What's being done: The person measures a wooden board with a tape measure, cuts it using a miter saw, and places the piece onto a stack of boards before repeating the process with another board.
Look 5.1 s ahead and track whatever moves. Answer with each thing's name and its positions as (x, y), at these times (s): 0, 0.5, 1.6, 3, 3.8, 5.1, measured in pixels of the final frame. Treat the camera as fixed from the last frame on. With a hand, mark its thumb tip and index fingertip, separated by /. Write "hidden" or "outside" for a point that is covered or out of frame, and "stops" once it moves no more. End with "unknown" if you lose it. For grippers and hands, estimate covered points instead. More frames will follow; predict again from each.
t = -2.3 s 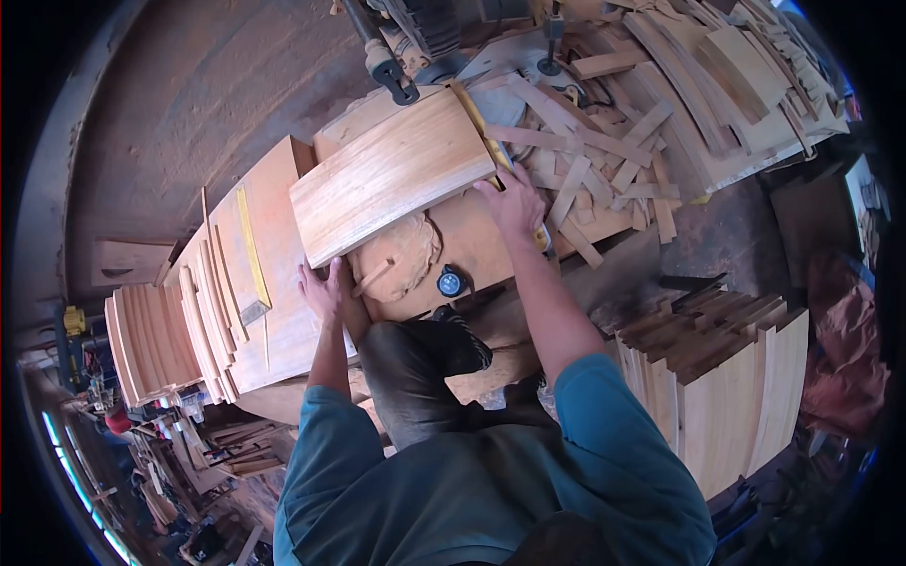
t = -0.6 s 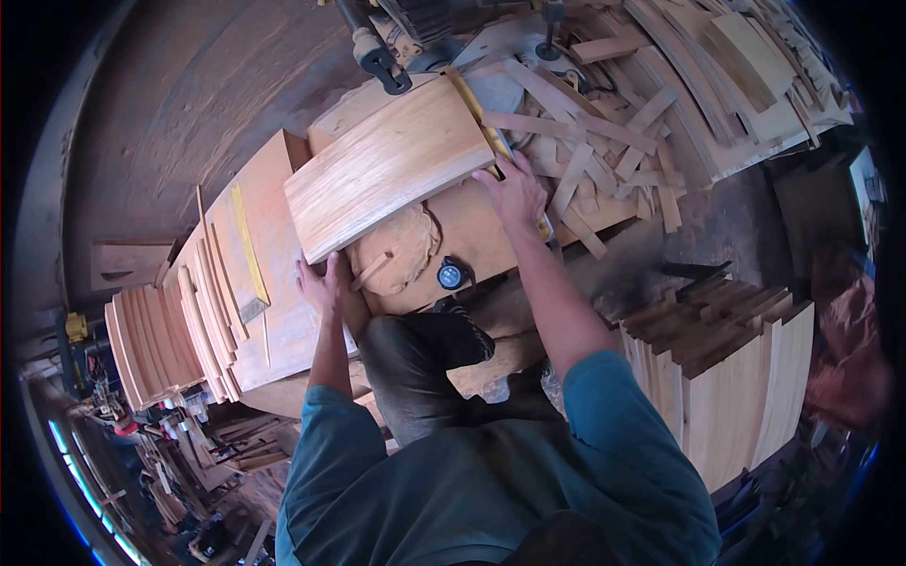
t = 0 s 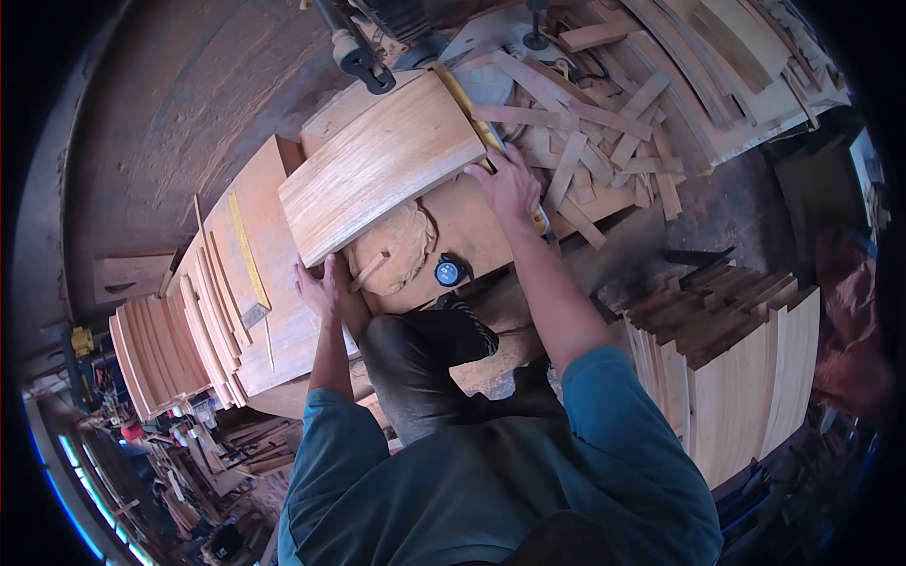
pale wooden board: (382, 167) (382, 166) (370, 168) (354, 183) stops
miter saw head with blade guard and handle: (392, 17) (392, 17) (392, 17) (426, 104) (476, 158) (524, 186)
right hand: (469, 170)/(488, 147) (469, 169)/(489, 147) (463, 172)/(496, 138) (573, 70)/outside (702, 138)/(649, 58) (638, 263)/(651, 234)

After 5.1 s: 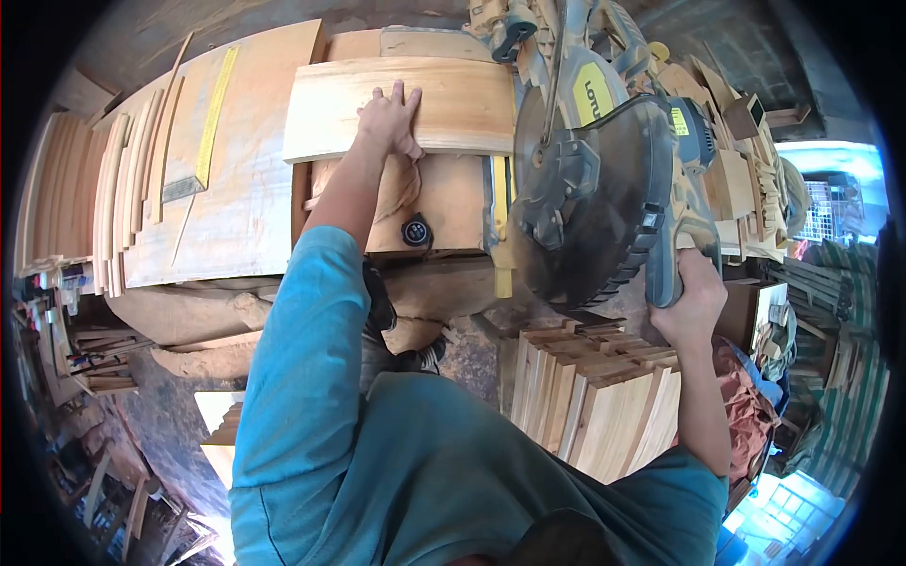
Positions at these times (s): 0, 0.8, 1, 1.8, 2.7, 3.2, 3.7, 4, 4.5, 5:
pale wooden board: (402, 108) (399, 108) (399, 110) (399, 108) (397, 106) (395, 104) (394, 105) (395, 105) (395, 108) (349, 165)
miter saw head with blade guard and handle: (602, 198) (592, 200) (588, 198) (581, 191) (576, 143) (573, 121) (569, 100) (567, 80) (611, 50) outside
left hand: (414, 156)/(417, 88) (416, 156)/(417, 89) (415, 156)/(418, 88) (416, 157)/(418, 89) (415, 156)/(417, 89) (414, 155)/(417, 88) (412, 155)/(417, 88) (412, 155)/(418, 89) (358, 150)/(350, 158) (336, 203)/(338, 193)
right hand: (653, 275)/(673, 262) (641, 277)/(659, 265) (634, 277)/(652, 266) (618, 274)/(633, 263) (618, 224)/(637, 210) (618, 198)/(631, 176) (622, 170)/(633, 158) (604, 148)/(627, 132) (725, 37)/(746, 21) unknown

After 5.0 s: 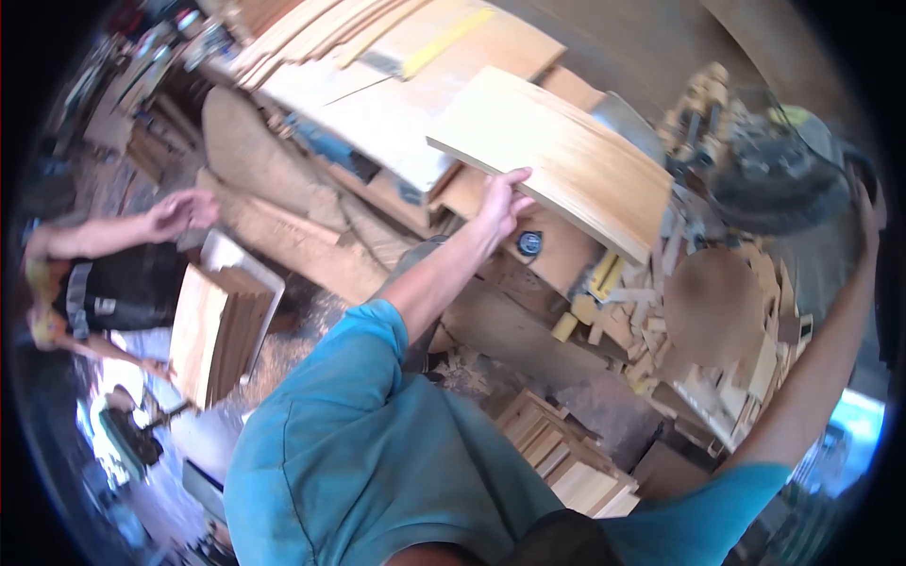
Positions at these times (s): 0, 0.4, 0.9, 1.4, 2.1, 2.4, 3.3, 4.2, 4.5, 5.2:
pale wooden board: (552, 156) (328, 219) (197, 254) hidden hidden hidden hidden hidden hidden hidden
wooden board with streaked grain: hidden hidden (594, 544) (586, 536) (594, 560) (595, 547) (648, 414) (542, 193) (533, 190) (533, 190)
blue and black tape measure: (529, 243) (529, 243) (529, 243) (529, 243) (529, 243) (529, 243) (529, 243) (529, 243) (524, 247) (504, 286)
miter saw head with blade guard and handle: (776, 177) (721, 190) stops
left hand: (526, 170)/(525, 167) (292, 268)/(298, 255) (170, 296)/(182, 309) (511, 405)/(522, 392) (602, 489)/(614, 475) (630, 484)/(636, 473) (646, 339)/(643, 329) (457, 170)/(451, 149) (509, 267)/(511, 260) (496, 275)/(498, 275)

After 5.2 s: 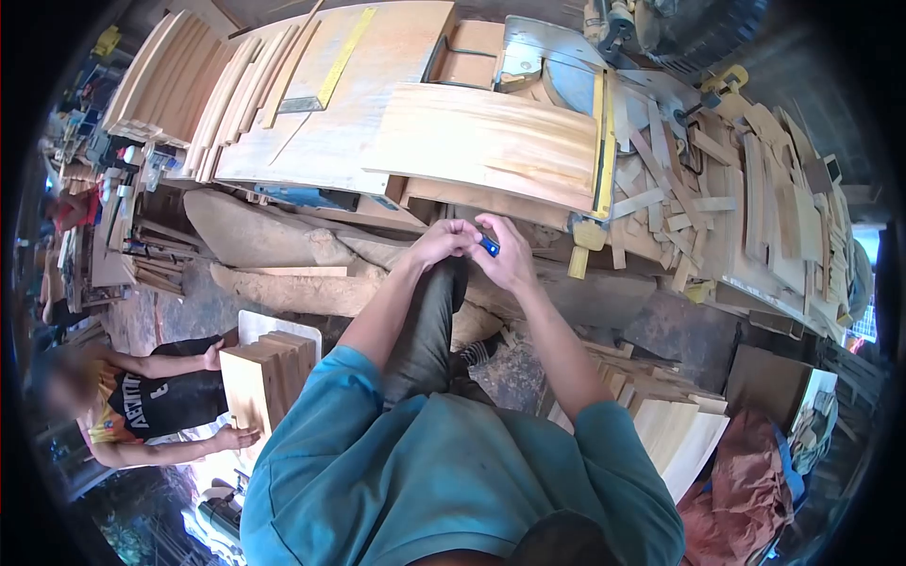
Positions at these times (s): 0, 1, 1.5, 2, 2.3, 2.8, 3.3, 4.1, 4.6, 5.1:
wooden board with streaked grain: (484, 144) (484, 144) (484, 144) (484, 144) (484, 144) (491, 144) (515, 108) (515, 95) stops
blue and black tape measure: (488, 246) (618, 199) (608, 208) (506, 221) (506, 210) (504, 193) stops
left hand: (475, 238)/(478, 238) (382, 150)/(374, 149) (381, 155)/(372, 146) (449, 243)/(445, 240) (445, 245)/(442, 237) (392, 175)/(373, 142) (427, 125)/(407, 95) (437, 110)/(401, 88) stops
right hand: (475, 248)/(484, 211) (618, 200)/(616, 187) (609, 213)/(610, 196) (498, 217)/(511, 202) (486, 203)/(493, 194) (573, 209)/(608, 192) (588, 163)/(617, 161) (599, 146)/(623, 146) stops

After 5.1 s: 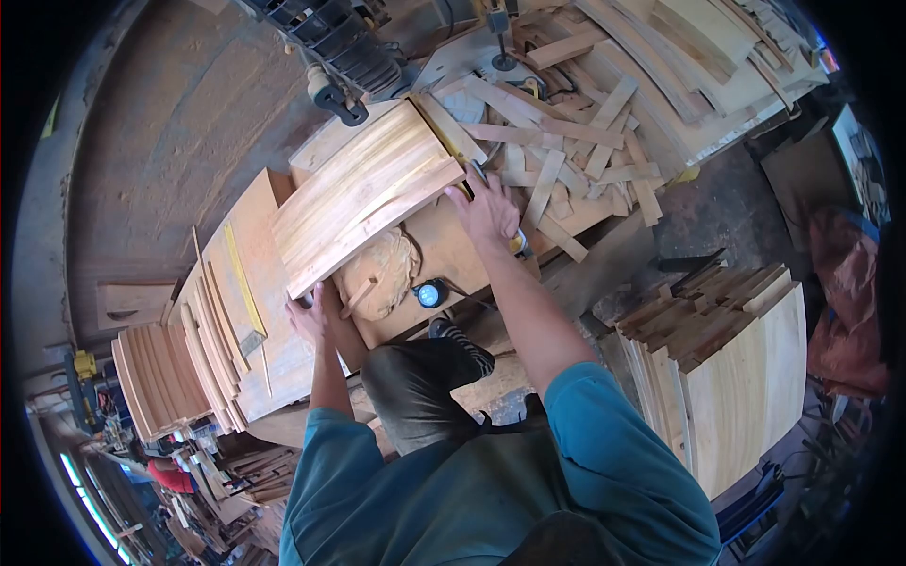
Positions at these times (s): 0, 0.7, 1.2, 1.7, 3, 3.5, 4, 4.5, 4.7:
wooden board with streaked grain: (368, 195) (359, 194) (349, 202) stops
miter saw head with blade guard and handle: (344, 42) (344, 42) outside outside (381, 201) (402, 252) (429, 256) (440, 249) (446, 245)
left hand: (319, 285)/(289, 289) (338, 278)/(287, 270) (378, 246)/(344, 193) (375, 244)/(346, 186) (385, 233)/(352, 178) stops

